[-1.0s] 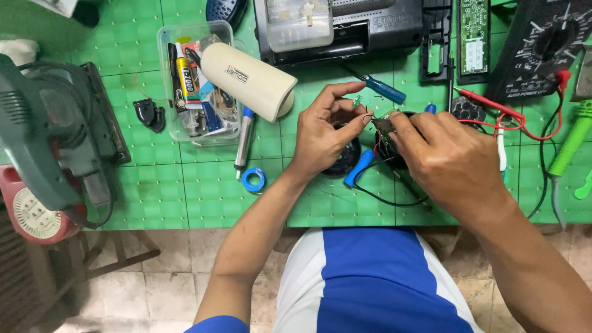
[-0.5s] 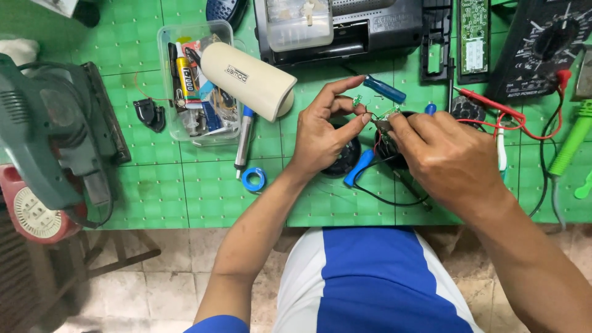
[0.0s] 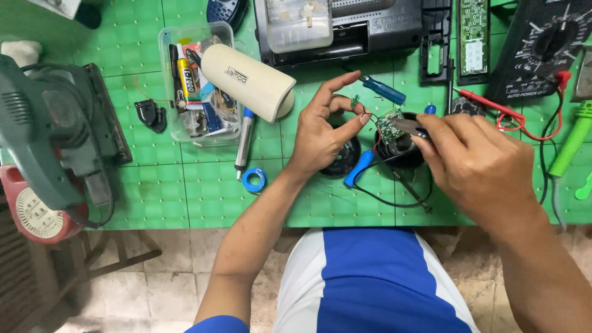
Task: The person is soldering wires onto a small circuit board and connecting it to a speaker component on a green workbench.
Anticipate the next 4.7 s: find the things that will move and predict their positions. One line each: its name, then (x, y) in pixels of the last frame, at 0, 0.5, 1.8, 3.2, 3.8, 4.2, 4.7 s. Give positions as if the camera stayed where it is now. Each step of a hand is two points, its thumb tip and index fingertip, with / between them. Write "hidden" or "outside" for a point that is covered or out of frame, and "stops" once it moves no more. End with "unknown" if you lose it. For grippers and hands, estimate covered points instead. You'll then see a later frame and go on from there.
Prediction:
metal tweezers with dark blue grip: (413, 128) (430, 135) hidden hidden hidden hidden hidden
right hand: (416, 131)/(420, 117) (409, 136)/(407, 129) (399, 139)/(390, 160) (413, 138)/(400, 153) (403, 140)/(395, 158) (400, 138)/(391, 158) (400, 136)/(390, 154)

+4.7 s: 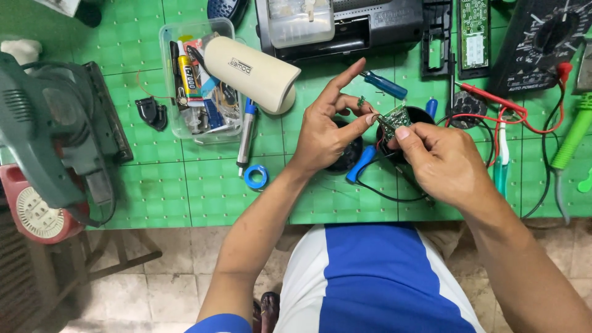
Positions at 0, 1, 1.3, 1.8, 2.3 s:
left hand: (376, 117)/(360, 62) (369, 113)/(355, 60) (362, 120)/(357, 66) (364, 126)/(366, 109) (368, 124)/(367, 114)
right hand: (401, 129)/(392, 149) (420, 136)/(406, 150) (428, 131)/(420, 136) (432, 133)/(422, 135) (427, 132)/(419, 134)

